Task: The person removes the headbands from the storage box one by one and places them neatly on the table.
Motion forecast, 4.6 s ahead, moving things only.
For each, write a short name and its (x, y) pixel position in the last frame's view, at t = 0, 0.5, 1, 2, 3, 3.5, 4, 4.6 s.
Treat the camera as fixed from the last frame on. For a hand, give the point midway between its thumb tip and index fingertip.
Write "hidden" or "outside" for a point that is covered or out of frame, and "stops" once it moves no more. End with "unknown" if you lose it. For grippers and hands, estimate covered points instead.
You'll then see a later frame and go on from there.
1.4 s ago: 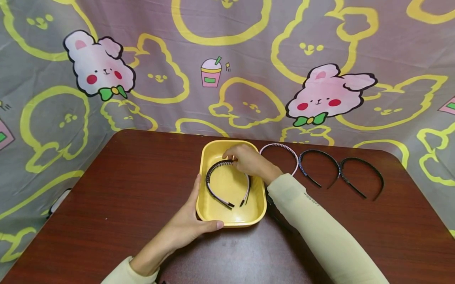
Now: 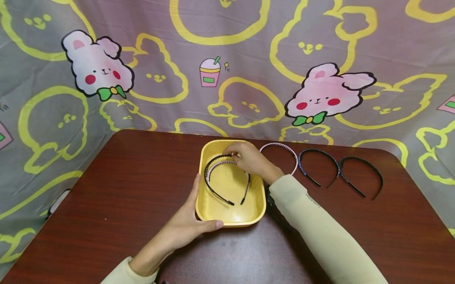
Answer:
black toothed headband: (227, 178) (227, 178) (227, 175) (236, 170) (247, 173) (260, 176) (280, 181) (304, 190)
right hand: (228, 156) (227, 154) (228, 150) (237, 145) (250, 147) (261, 149) (280, 154) (304, 164)

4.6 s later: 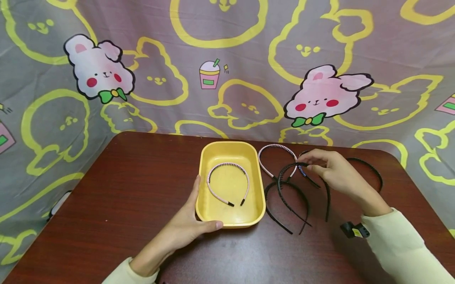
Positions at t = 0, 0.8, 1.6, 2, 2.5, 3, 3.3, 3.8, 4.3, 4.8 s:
black toothed headband: (304, 191) (328, 206) (337, 213) stops
right hand: (303, 165) (325, 179) (335, 187) (335, 188) (335, 190) (333, 190) (333, 190) (333, 189) (332, 188) (331, 183)

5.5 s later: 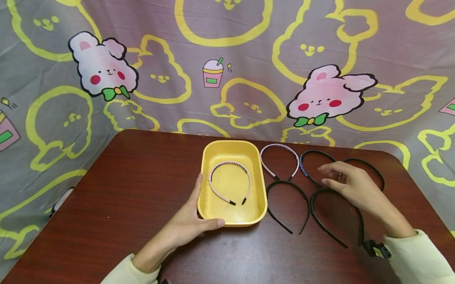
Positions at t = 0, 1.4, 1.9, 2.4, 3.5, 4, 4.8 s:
right hand: (321, 176) (274, 165) (257, 164) (248, 163) (232, 160) stops

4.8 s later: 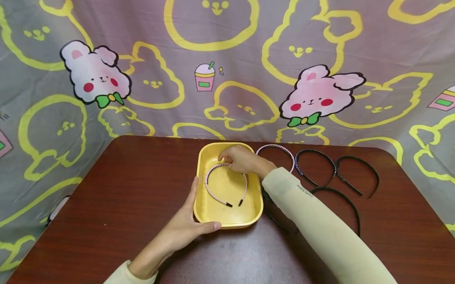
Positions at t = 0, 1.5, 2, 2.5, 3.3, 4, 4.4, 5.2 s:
pale pink toothed headband: (227, 185) (227, 186) (226, 185) (224, 182) (224, 178) (235, 175) (255, 175) (319, 188)
right hand: (224, 164) (226, 165) (226, 162) (224, 161) (224, 156) (235, 151) (254, 150) (318, 163)

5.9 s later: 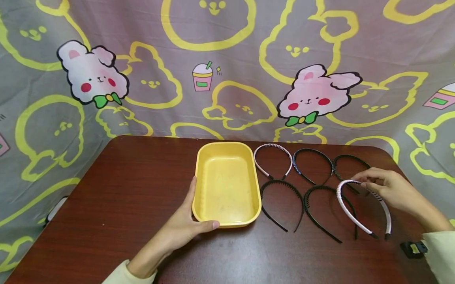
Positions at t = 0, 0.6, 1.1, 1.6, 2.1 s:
pale pink toothed headband: (364, 207) (385, 223) stops
right hand: (358, 181) (377, 196) stops

